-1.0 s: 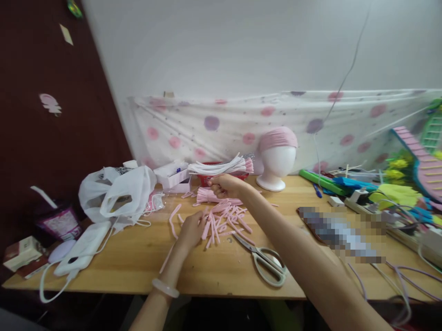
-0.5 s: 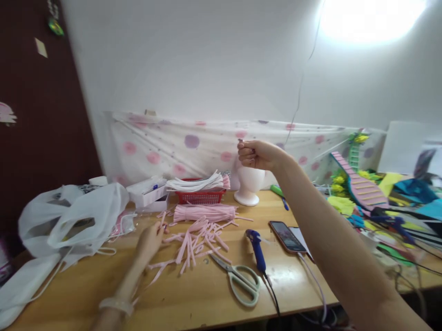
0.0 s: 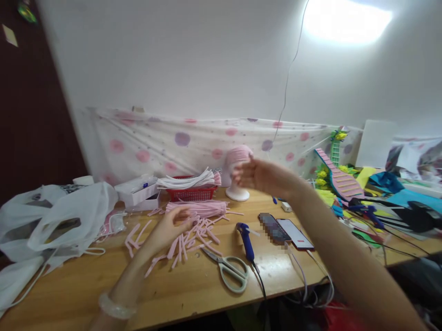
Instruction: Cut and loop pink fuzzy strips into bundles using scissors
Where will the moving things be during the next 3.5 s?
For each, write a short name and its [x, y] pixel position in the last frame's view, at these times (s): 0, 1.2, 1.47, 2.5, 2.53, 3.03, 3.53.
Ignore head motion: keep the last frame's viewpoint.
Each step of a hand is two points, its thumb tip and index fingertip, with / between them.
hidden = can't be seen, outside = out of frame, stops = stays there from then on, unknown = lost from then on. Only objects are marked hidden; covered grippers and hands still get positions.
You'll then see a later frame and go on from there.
looped pink pipe cleaner bundle: [181, 235] [181, 235] [181, 235] [180, 229] [180, 230] [193, 226] [161, 224]
left hand: [196, 220]/[192, 210] [239, 267]/[242, 238] [225, 271]/[232, 267] [177, 227]/[176, 224] [177, 226]/[177, 222] [194, 223]/[192, 223] [165, 221]/[157, 221]
right hand: [242, 158]/[233, 174] [222, 268]/[217, 267] [218, 275]/[213, 277] [212, 287]/[214, 301] [212, 289]/[214, 303] [220, 266]/[216, 280] [206, 252]/[201, 251]

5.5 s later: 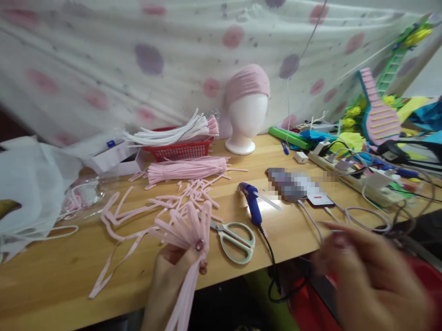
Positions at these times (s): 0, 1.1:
looped pink pipe cleaner bundle: [198, 250] [184, 257]

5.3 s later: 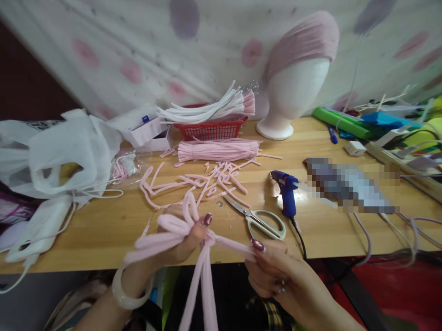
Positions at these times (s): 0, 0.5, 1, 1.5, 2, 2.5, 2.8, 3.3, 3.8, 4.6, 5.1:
looped pink pipe cleaner bundle: [206, 238] [214, 222] [215, 213] [211, 210] [214, 201] [233, 232] [234, 237] [240, 252] [249, 266] [235, 243] [238, 237]
right hand: [256, 242]/[279, 274] [254, 225]/[264, 259] [262, 231]/[280, 269] [249, 229]/[265, 265] [256, 223]/[250, 243] [257, 210]/[257, 229] [264, 212]/[263, 228] [259, 211]/[263, 230] [255, 213]/[264, 237] [232, 254]/[227, 260] [235, 243]/[230, 257]

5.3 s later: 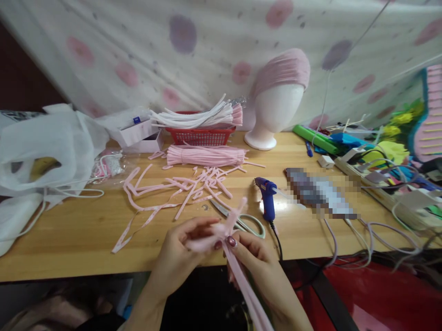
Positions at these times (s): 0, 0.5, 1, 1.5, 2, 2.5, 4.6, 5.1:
looped pink pipe cleaner bundle: [225, 235] [215, 245] [211, 243] [212, 237] [212, 243] [200, 234] [204, 241] [201, 237]
left hand: [221, 240]/[220, 228] [215, 232]/[216, 243] [223, 243]/[217, 230] [213, 224]/[218, 218] [216, 219]/[216, 222] [195, 208]/[189, 215] [204, 235]/[200, 233] [201, 239]/[197, 237]
right hand: [225, 236]/[224, 257] [228, 243]/[218, 257] [217, 229]/[220, 246] [220, 220]/[223, 238] [219, 213]/[222, 240] [238, 220]/[235, 229] unknown

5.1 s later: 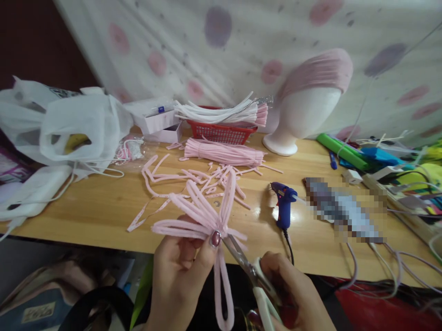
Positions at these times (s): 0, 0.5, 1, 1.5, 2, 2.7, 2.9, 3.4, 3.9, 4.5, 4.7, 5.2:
looped pink pipe cleaner bundle: [218, 230] [218, 231] [218, 227] [220, 224] [218, 223] [229, 221] [231, 221] [230, 216] [229, 221] [224, 221] [225, 222] [223, 227]
white-handled scissors: hidden [254, 276] [251, 273] [252, 272] [251, 271] [260, 264] [261, 264] [258, 262] [259, 266] [254, 274] [255, 276] [252, 281]
left hand: [219, 232]/[214, 229] [217, 237]/[221, 233] [217, 228]/[217, 225] [224, 220]/[218, 214] [222, 219]/[217, 214] [231, 218]/[230, 212] [235, 217]/[234, 213] [235, 217]/[229, 213] [232, 218]/[231, 216] [221, 228]/[223, 223] [215, 228]/[221, 226] [218, 231]/[224, 234]

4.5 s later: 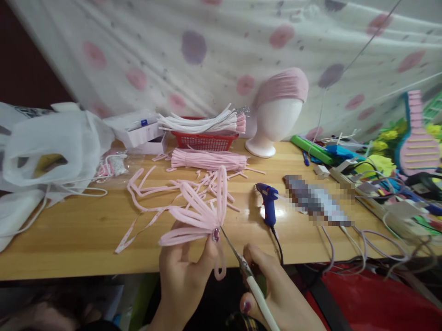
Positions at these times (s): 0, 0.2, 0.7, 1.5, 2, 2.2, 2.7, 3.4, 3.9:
looped pink pipe cleaner bundle: [215, 226] [216, 228] [215, 232] [214, 221] [213, 219] [214, 218] [217, 215] [223, 216] [225, 215]
white-handled scissors: [247, 272] [248, 274] [246, 280] [246, 273] [243, 269] [245, 270] [245, 265] stops
left hand: [213, 234]/[215, 228] [208, 235]/[213, 232] [211, 237]/[217, 239] [201, 231]/[210, 230] [221, 225]/[213, 225] [220, 226]/[215, 225] [222, 223]/[221, 224] [226, 223]/[226, 232] [228, 224]/[229, 232]
right hand: [232, 301]/[250, 282] [233, 301]/[250, 282] [229, 299]/[246, 290] [225, 292]/[253, 287] [223, 280]/[252, 280] [225, 285]/[235, 276] [229, 280]/[245, 279] [231, 274]/[244, 278] [234, 278]/[246, 282]

